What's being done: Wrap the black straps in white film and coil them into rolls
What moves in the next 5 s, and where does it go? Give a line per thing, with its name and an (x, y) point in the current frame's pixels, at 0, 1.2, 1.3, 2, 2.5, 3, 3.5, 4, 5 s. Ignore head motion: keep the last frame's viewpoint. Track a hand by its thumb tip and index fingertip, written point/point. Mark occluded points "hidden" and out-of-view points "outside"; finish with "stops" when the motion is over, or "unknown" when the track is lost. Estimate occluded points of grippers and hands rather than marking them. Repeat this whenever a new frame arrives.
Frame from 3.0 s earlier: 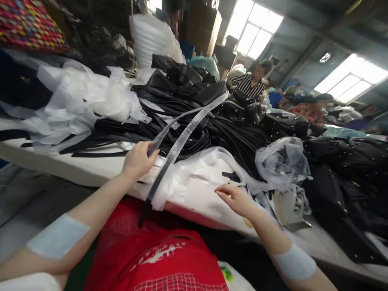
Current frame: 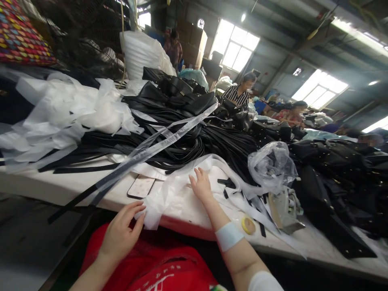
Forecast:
white film sleeve: hidden (171, 189) (171, 191) (174, 207) (143, 241) (146, 249) (180, 226) (180, 223) (181, 229)
left hand: (144, 215)/(145, 209) (161, 186)/(159, 183) (161, 186)/(161, 186) (163, 223)/(162, 228) unknown
right hand: (190, 178)/(193, 170) (178, 195)/(176, 189) (177, 194)/(176, 190) (196, 178)/(194, 176) (208, 166)/(205, 167) (132, 271)/outside (180, 238)/(173, 231) (182, 222)/(182, 221) (186, 223)/(188, 226)

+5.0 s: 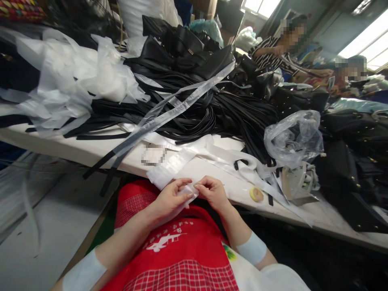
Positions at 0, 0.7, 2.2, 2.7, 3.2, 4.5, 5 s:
white film sleeve: (190, 191) (200, 181) (190, 191) (180, 185) (171, 180) (186, 204) (186, 202)
long black strap: hidden hidden hidden hidden hidden (218, 171) (210, 169)
left hand: (194, 195)/(192, 181) (201, 190)/(197, 194) (196, 196)/(193, 207) unknown
right hand: (195, 186)/(197, 189) (197, 188)/(199, 182) (191, 186)/(194, 186) (198, 136)/(200, 138) (211, 119)/(209, 121) (207, 171)/(201, 171) (187, 185)/(182, 183)

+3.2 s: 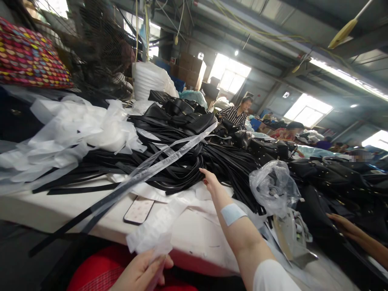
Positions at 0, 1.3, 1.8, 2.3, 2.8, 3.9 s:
white film sleeve: (161, 249) (181, 289) (179, 284) (165, 272) (172, 279) (173, 270)
long black strap: hidden (215, 233) (206, 229) (218, 229) (219, 229) (197, 236)
left hand: (164, 253)/(170, 265) outside outside (168, 284)/outside outside (180, 276)/outside
right hand: (203, 168)/(201, 170) (204, 233)/(197, 233) (181, 255)/(175, 252) (206, 225)/(198, 223) (207, 227)/(200, 225) (182, 248)/(174, 249)

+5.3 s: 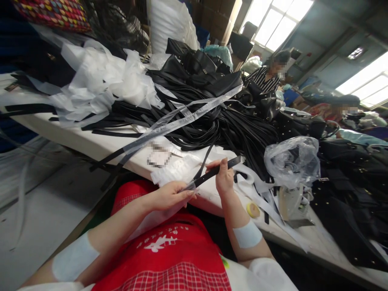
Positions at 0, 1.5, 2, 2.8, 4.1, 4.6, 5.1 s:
white film sleeve: (164, 212) (125, 231) (145, 214) (155, 219) (167, 202) (180, 181) (189, 183)
long black strap: (212, 172) (181, 185) (181, 184) (184, 185) (198, 172) (223, 150) (222, 164)
left hand: (195, 192)/(195, 199) (139, 213)/(132, 231) (165, 198)/(161, 206) (166, 199)/(159, 213) (186, 176)/(182, 195) (250, 115)/(236, 145) (332, 85)/(280, 133)
right hand: (225, 158)/(206, 168) (209, 151)/(201, 157) (186, 166)/(176, 175) (173, 187)/(154, 194) (228, 131)/(220, 145) (324, 33)/(264, 72) unknown

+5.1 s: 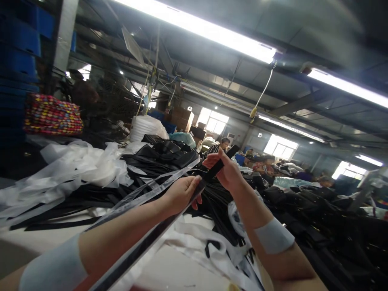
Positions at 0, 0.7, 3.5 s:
white film sleeve: (149, 241) (154, 238) (146, 223)
long black strap: (170, 220) (163, 226) (146, 223)
left hand: (203, 175)/(201, 194) (203, 169)/(201, 190) outside
right hand: (219, 149)/(206, 159) (206, 158)/(187, 165) (146, 264)/(144, 257)

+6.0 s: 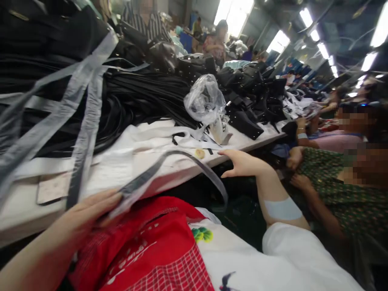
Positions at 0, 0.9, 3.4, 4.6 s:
white film sleeve: hidden (93, 171) (87, 166) (89, 169)
long black strap: hidden (93, 171) (87, 166) (89, 169)
right hand: (221, 180)/(214, 157) (176, 178)/(169, 190) unknown

